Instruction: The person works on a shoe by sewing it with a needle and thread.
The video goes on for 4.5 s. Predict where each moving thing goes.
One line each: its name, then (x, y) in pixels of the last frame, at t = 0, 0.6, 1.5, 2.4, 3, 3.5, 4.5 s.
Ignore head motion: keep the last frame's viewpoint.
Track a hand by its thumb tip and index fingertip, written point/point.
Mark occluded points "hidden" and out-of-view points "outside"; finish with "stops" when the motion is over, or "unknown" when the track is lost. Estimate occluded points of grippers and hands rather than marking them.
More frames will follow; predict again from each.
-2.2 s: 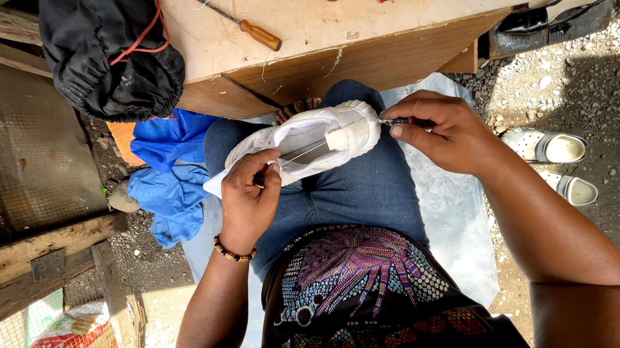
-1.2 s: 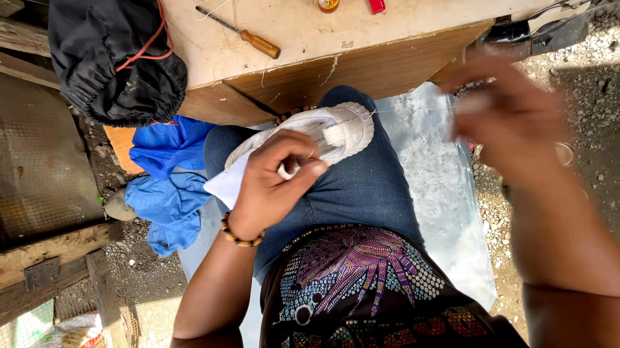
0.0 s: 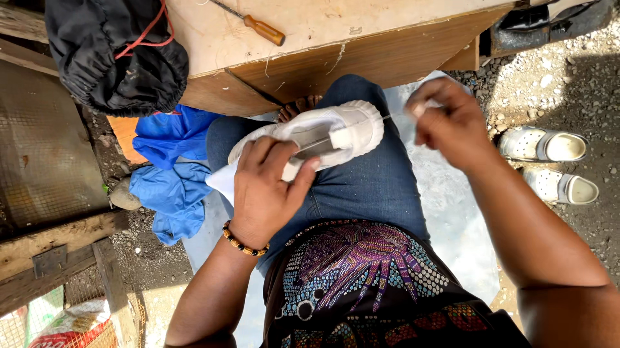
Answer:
white sneaker: (310, 141) (317, 135) (303, 142) (318, 149) (311, 149) (315, 140) (321, 149)
sewing awl with red and black handle: (426, 118) (410, 138) (381, 133) (387, 127) (391, 123) (405, 128) (412, 117)
white thread: (389, 116) (391, 120) (374, 121) (313, 160) (225, 187) (378, 123) (318, 145)
left hand: (319, 159)/(299, 153) (357, 135)/(350, 148) (331, 153)/(328, 157) (285, 168)/(289, 164) (346, 141)/(351, 131) (337, 143)/(342, 132) (265, 165)/(272, 154)
right hand: (406, 114)/(413, 95) (399, 143)/(387, 124) (381, 137)/(389, 141) (383, 120)/(400, 114) (384, 131)/(398, 119) (384, 138)/(396, 120) (399, 118)/(391, 110)

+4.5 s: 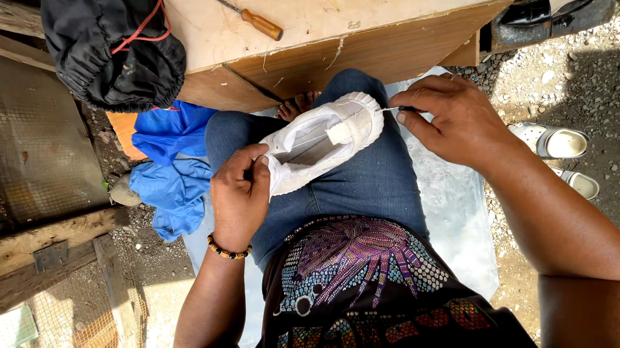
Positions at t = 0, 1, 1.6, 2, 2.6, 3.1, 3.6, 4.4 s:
white sneaker: (318, 143) (312, 141) (315, 137) (313, 136) (317, 141) (320, 139) (312, 132) (320, 146)
sewing awl with red and black handle: (409, 109) hidden (431, 139) (394, 119) (416, 135) (408, 131) (394, 128) (394, 120)
white thread: (315, 138) (391, 95) (415, 114) (320, 143) (391, 112) (390, 108) (383, 104) hidden
left hand: (261, 159)/(269, 148) (274, 157)/(273, 169) (341, 145)/(329, 126) (304, 158)/(288, 174) (366, 138)/(361, 132) (360, 135)/(359, 134) (358, 137)/(349, 140) (284, 158)/(276, 146)
right hand: (396, 110)/(388, 102) (614, 79)/(611, 63) (441, 109)/(427, 133) (352, 136)/(393, 118) (405, 138)/(398, 114) (396, 135)/(384, 117) (394, 124)/(390, 126) (386, 122)/(399, 115)

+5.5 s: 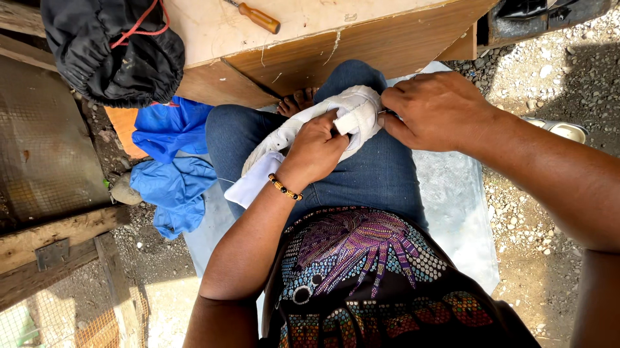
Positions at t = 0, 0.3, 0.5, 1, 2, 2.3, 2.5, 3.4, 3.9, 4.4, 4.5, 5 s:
white sneaker: (315, 133) (315, 132) (315, 134) (321, 137) (321, 139) (321, 139) (322, 139) (321, 135) (320, 135) (318, 135) (320, 134) (329, 156)
sewing awl with red and black handle: (390, 112) (414, 98) (405, 118) (395, 116) (412, 106) (436, 128) (522, 107) (444, 131) (399, 114) (434, 119) (408, 137) (406, 126)
white thread: (225, 180) (379, 101) (382, 107) (324, 141) (321, 134) (400, 106) (405, 97) (418, 104) (391, 110) (392, 111) (391, 110) (387, 106)
left hand: (346, 133)/(352, 123) (338, 131)/(349, 111) (342, 136)/(342, 119) (294, 155)/(307, 145) (244, 161)/(249, 149) (253, 162)/(260, 154) (255, 163)/(261, 154) (332, 148)/(332, 127) (296, 167)/(281, 187) (363, 145)/(344, 137) (365, 138)/(345, 131) (354, 137)/(355, 118)
right hand: (380, 117)/(399, 110) (378, 116)/(431, 95) (388, 120)/(396, 114) (351, 138)/(392, 104) (408, 110)/(398, 100) (431, 116)/(421, 109) (544, 75)/(536, 81) (455, 92)/(428, 107) (357, 125)/(395, 121) (425, 107)/(422, 96) (407, 120)/(395, 103) (390, 129)/(377, 111)

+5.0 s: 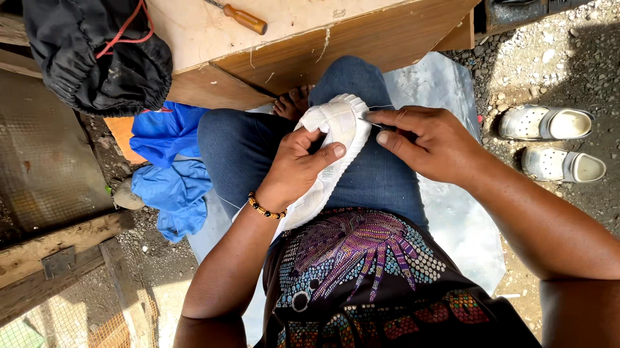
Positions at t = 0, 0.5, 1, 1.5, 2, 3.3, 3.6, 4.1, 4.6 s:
white sneaker: (320, 159) (319, 155) (317, 153) (320, 141) (325, 150) stops
sewing awl with red and black handle: (395, 128) (392, 122) (375, 125) (384, 107) hidden (429, 102) (388, 113) (400, 108) (437, 128)
white thread: (380, 106) (380, 106) (380, 106) (380, 106) (299, 166) (396, 97) (311, 142) (318, 143) (319, 142)
left hand: (344, 139)/(345, 120) (344, 135)/(345, 119) (342, 149)/(343, 121) (317, 159)/(296, 147) (286, 174)/(291, 165) (334, 137)/(340, 129) (261, 182)/(276, 166) (265, 174)/(271, 160) (272, 173)/(273, 166)
right hand: (379, 131)/(365, 113) (381, 121)/(367, 114) (373, 129)/(378, 122) (379, 120)/(375, 102) (380, 111)/(396, 106) (400, 121)/(413, 103) (349, 141)/(384, 115) (389, 111)/(381, 103) (431, 117)/(418, 114)

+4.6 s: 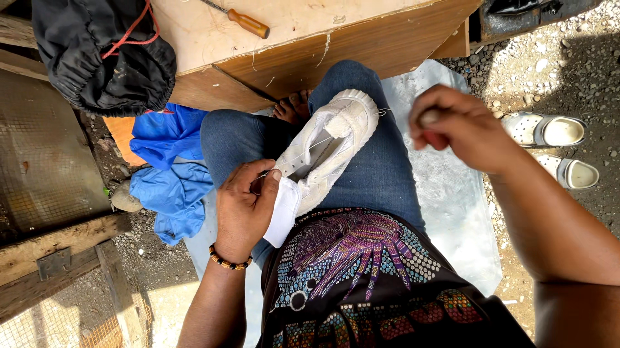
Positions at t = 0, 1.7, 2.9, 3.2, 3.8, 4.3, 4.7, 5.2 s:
white sneaker: (325, 155) (325, 149) (322, 158) (327, 154) (327, 154) (325, 147) (322, 142) (319, 157)
sewing awl with red and black handle: (433, 130) (485, 101) (394, 109) (425, 121) (395, 121) (387, 123) (381, 116) (381, 116)
white thread: (320, 143) (384, 102) (312, 160) (383, 108) (237, 192) (237, 192) (237, 192) (278, 152)
left hand: (274, 172)/(275, 166) (346, 163)/(334, 136) (297, 180)/(288, 190) (358, 153)/(344, 137) (347, 141)/(347, 128) (352, 138)/(350, 136) (352, 141)/(346, 131) (262, 164)/(267, 157)
right hand: (428, 119)/(415, 116) (489, 109)/(479, 88) (366, 116)/(383, 108) (418, 115)/(408, 100) (386, 128)/(373, 112) (379, 121)/(383, 124) (375, 126)/(376, 112) (379, 120)/(392, 113)

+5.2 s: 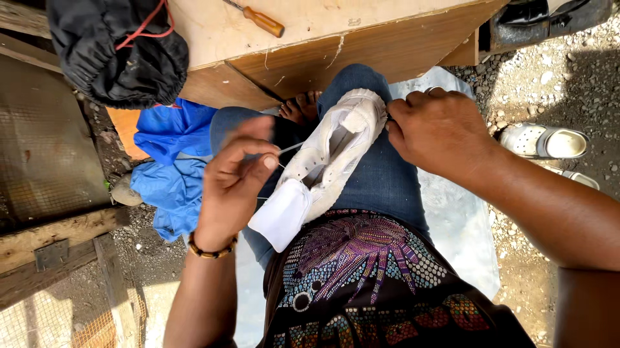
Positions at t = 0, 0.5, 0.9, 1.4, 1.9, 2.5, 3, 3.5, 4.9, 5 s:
sewing awl with red and black handle: (393, 119) (393, 119) (409, 113) (437, 114) (407, 122) (412, 115) (449, 137) (582, 111) (437, 133) (422, 136)
white thread: (289, 150) (249, 196) (388, 111) (407, 108) (286, 160) (295, 155) (410, 115) (407, 105) (334, 137) (395, 121)
left hand: (275, 160)/(280, 153) (347, 134)/(346, 141) (348, 133)/(348, 136) (339, 142)/(349, 131) (260, 171)/(274, 156) (270, 163)/(274, 162) (303, 170)/(287, 185) (343, 158)/(341, 142) (288, 153)/(278, 147) (322, 159)/(312, 148)
right hand: (391, 122)/(404, 116) (383, 123)/(404, 120) (385, 123)/(421, 111) (406, 128)/(418, 114) (388, 131)/(398, 120) (405, 118)/(400, 107) (444, 125)/(435, 120) (559, 130)/(556, 126) (415, 127)/(424, 113) (399, 135)/(405, 124)

